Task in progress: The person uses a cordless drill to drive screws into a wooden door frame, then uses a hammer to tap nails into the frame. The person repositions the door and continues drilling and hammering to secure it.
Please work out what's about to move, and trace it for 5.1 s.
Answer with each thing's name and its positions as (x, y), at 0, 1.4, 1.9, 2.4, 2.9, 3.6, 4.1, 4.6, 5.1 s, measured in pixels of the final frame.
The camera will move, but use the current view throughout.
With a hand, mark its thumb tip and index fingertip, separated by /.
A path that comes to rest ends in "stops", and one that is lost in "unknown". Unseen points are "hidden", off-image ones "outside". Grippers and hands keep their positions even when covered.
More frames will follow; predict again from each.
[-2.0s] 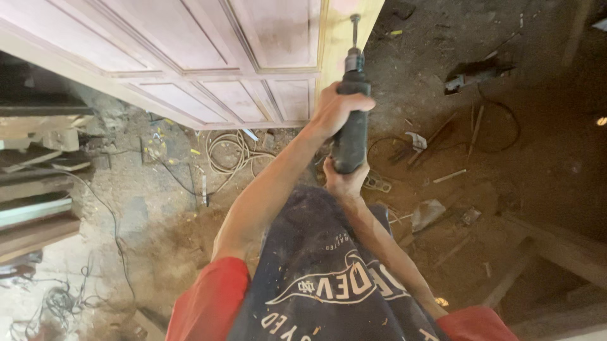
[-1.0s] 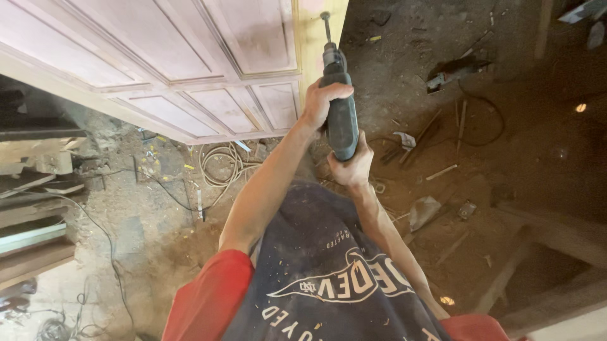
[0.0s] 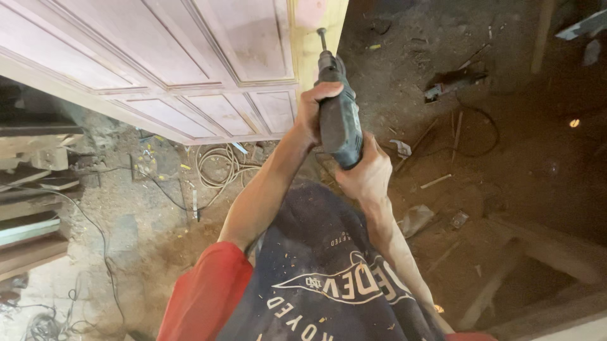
dark grey electric drill: (338, 112) (338, 113) (337, 115) (340, 115) (332, 119) (342, 112) (332, 118) (337, 117) (359, 117)
left hand: (337, 86)/(351, 93) (344, 101)/(347, 100) (345, 102)/(348, 100) (346, 104)/(349, 99) (331, 106)/(344, 93) (352, 100)/(350, 96) (341, 110)/(346, 102) (337, 98)/(354, 100) (371, 103)/(365, 101)
right hand: (333, 157)/(356, 132) (331, 156)/(350, 131) (329, 158)/(351, 137) (331, 157)/(344, 150) (328, 163)/(347, 152) (334, 158)/(338, 153) (321, 161)/(334, 146) (333, 165)/(351, 152) (343, 165)/(347, 146)

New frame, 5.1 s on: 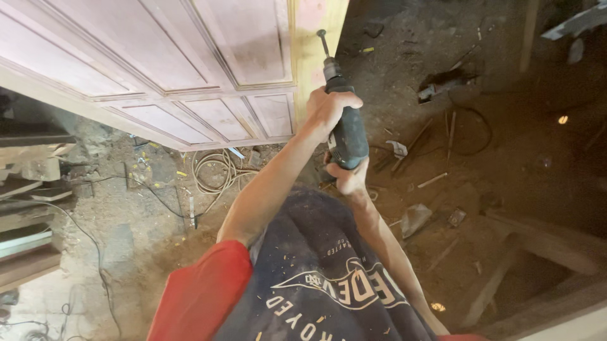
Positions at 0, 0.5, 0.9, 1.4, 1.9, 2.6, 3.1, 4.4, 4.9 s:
dark grey electric drill: (345, 116) (333, 113) (331, 116) (327, 111) (323, 113) (324, 104) (325, 104) (343, 105) (338, 105)
left hand: (356, 101)/(350, 99) (341, 104)/(342, 101) (338, 101)/(338, 99) (319, 60)/(329, 73) (321, 62)/(330, 77) (316, 41)/(330, 61) (318, 40)/(333, 59) (317, 82)/(344, 67) (320, 79)/(345, 67)
right hand: (331, 163)/(334, 144) (324, 161)/(331, 150) (327, 166)/(334, 147) (326, 164)/(336, 153) (317, 166)/(326, 148) (314, 153)/(323, 140) (316, 154)/(323, 144) (371, 137)/(379, 123) (351, 145)/(366, 125)

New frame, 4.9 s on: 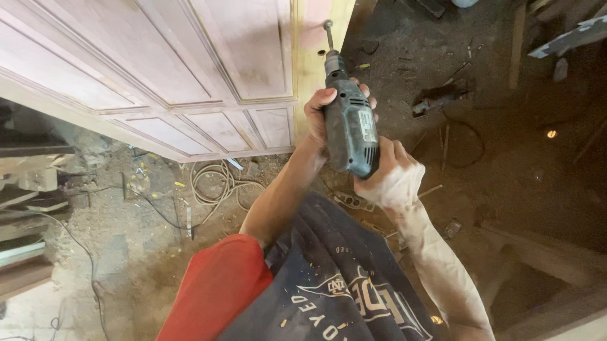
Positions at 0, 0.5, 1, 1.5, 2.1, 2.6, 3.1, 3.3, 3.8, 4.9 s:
dark grey electric drill: (349, 117) (352, 116) (330, 124) (327, 132) (333, 126) (340, 113) (340, 120) (333, 125) (333, 112) (331, 107)
left hand: (331, 92)/(355, 81) (330, 97)/(355, 81) (336, 98)/(344, 106) (326, 120)/(343, 108) (328, 94)/(350, 101) (342, 78)/(346, 83) (349, 98)/(344, 102) (344, 105)/(343, 105) (329, 77)/(344, 81) (339, 76)/(346, 84)
right hand: (361, 158)/(377, 138) (370, 153)/(384, 128) (322, 179)/(338, 155) (319, 175)/(338, 153) (330, 180)/(352, 150) (335, 169)/(345, 160) (323, 173)/(324, 155) (320, 170)/(321, 159) (332, 167)/(347, 147) (324, 155)/(336, 143)

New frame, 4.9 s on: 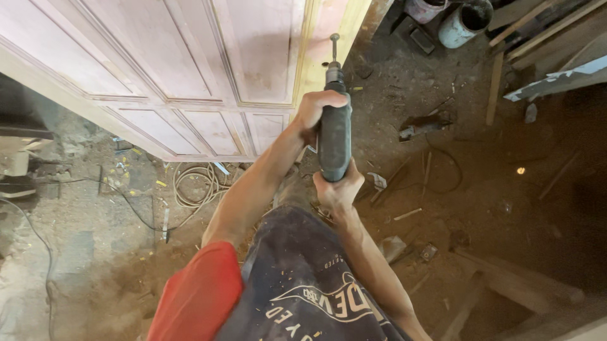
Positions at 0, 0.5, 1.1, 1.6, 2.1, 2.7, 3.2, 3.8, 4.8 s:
dark grey electric drill: (334, 125) (351, 116) (352, 156) (339, 157) (344, 153) (345, 155) (349, 158) (345, 153) (356, 157)
left hand: (345, 97)/(350, 105) (340, 82)/(358, 87) (339, 112)/(361, 117) (330, 116)/(344, 124) (339, 120)/(348, 126) (343, 121)/(349, 127) (347, 121)/(351, 129) (363, 147)/(352, 135) (374, 151)/(355, 140)
right hand: (323, 169)/(335, 159) (352, 164)/(369, 142) (344, 206)/(364, 178) (334, 197)/(345, 179) (332, 197)/(338, 181) (334, 197)/(335, 177) (335, 198)/(339, 177) (327, 192)/(335, 179) (334, 198)/(342, 180)

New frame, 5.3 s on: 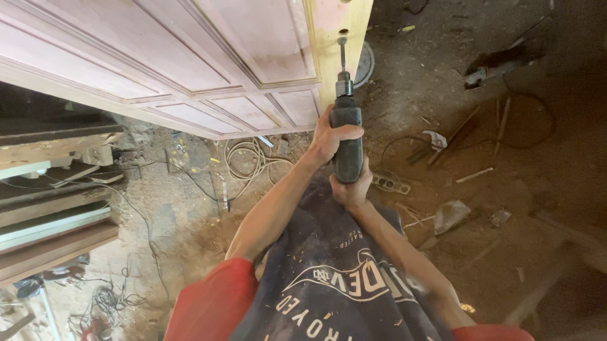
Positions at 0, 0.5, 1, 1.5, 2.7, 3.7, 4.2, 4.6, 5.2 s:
dark grey electric drill: (346, 131) (357, 132) (358, 132) (358, 127) (357, 127) (354, 122) (353, 117) (360, 129) (360, 129)
left hand: (359, 132)/(351, 112) (373, 131)/(355, 108) (374, 128)/(363, 109) (373, 125)/(363, 109) (372, 123)/(364, 105) (366, 115)/(360, 104) (362, 106)/(363, 101) (372, 125)/(367, 111) (372, 123)/(365, 108)
right hand: (335, 174)/(352, 156) (340, 178)/(348, 157) (344, 176)/(355, 155) (343, 174)/(352, 156) (341, 174)/(355, 155) (343, 168)/(358, 153) (345, 163)/(360, 147) (345, 174)/(364, 157) (347, 173)/(364, 158)

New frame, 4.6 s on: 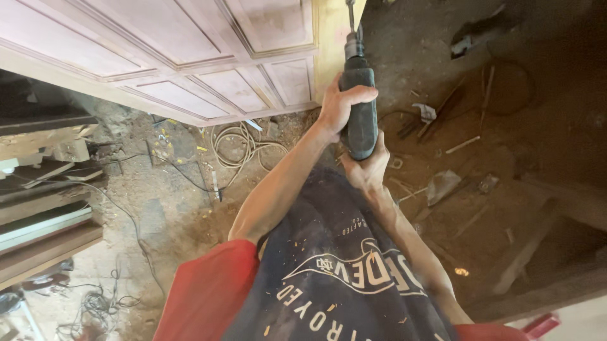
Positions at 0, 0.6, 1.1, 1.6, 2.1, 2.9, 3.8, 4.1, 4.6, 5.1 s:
dark grey electric drill: (358, 99) (358, 99) (356, 100) (356, 99) (351, 100) (348, 101) (346, 110) (346, 109) (347, 138) (340, 142)
left hand: (372, 92)/(364, 80) (371, 89)/(362, 77) (369, 89)/(362, 79) (366, 89)/(362, 78) (361, 91)/(362, 81) (347, 95)/(364, 82) (332, 114)/(346, 79) (331, 107)/(344, 74) (344, 134)/(353, 110) (344, 115)/(355, 129)
right hand: (346, 147)/(363, 128) (347, 147)/(363, 130) (349, 147)/(366, 126) (348, 147)/(366, 129) (350, 141)/(368, 122) (356, 145)/(369, 120) (357, 144)/(371, 115) (352, 136)/(374, 116) (355, 174)/(368, 149) (333, 192)/(352, 161)

